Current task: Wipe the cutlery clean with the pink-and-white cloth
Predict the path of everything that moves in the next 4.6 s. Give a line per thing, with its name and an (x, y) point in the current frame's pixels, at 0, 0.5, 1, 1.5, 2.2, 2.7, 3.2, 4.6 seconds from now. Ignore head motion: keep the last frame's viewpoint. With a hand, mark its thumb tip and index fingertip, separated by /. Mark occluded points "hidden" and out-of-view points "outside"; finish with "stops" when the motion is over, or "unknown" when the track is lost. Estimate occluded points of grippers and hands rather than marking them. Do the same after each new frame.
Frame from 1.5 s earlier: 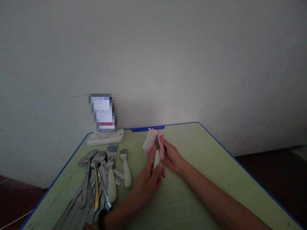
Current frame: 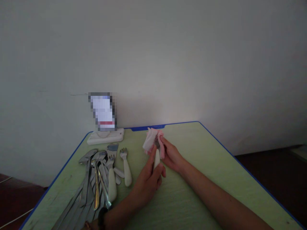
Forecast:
right hand: (159, 135)/(153, 134) (159, 136)/(153, 133) (158, 135)/(152, 134) (161, 133)/(152, 133) (158, 138)/(154, 138) (157, 145)/(155, 141) (156, 140)/(155, 140) (156, 141)/(155, 140)

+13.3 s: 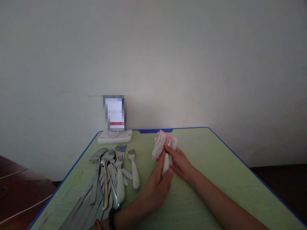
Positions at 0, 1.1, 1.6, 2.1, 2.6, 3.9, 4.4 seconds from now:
right hand: (165, 144)/(162, 142) (166, 145)/(165, 143) (166, 144)/(164, 142) (165, 147)/(164, 143) (167, 143)/(165, 141) (174, 136)/(169, 136) (168, 143)/(165, 142)

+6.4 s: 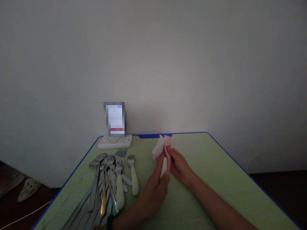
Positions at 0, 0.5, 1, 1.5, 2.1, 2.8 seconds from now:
right hand: (166, 147)/(164, 145) (174, 143)/(169, 140) (170, 145)/(164, 143) (173, 144)/(166, 140) (175, 143)/(166, 141) (169, 145)/(164, 143)

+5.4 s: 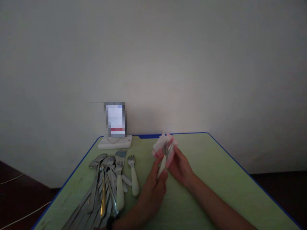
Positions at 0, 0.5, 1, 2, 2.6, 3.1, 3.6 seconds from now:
right hand: (173, 144)/(166, 140) (178, 142)/(168, 139) (182, 142)/(170, 138) (176, 144)/(170, 137) (175, 147)/(168, 138) (173, 147)/(167, 142) (166, 149)/(165, 147)

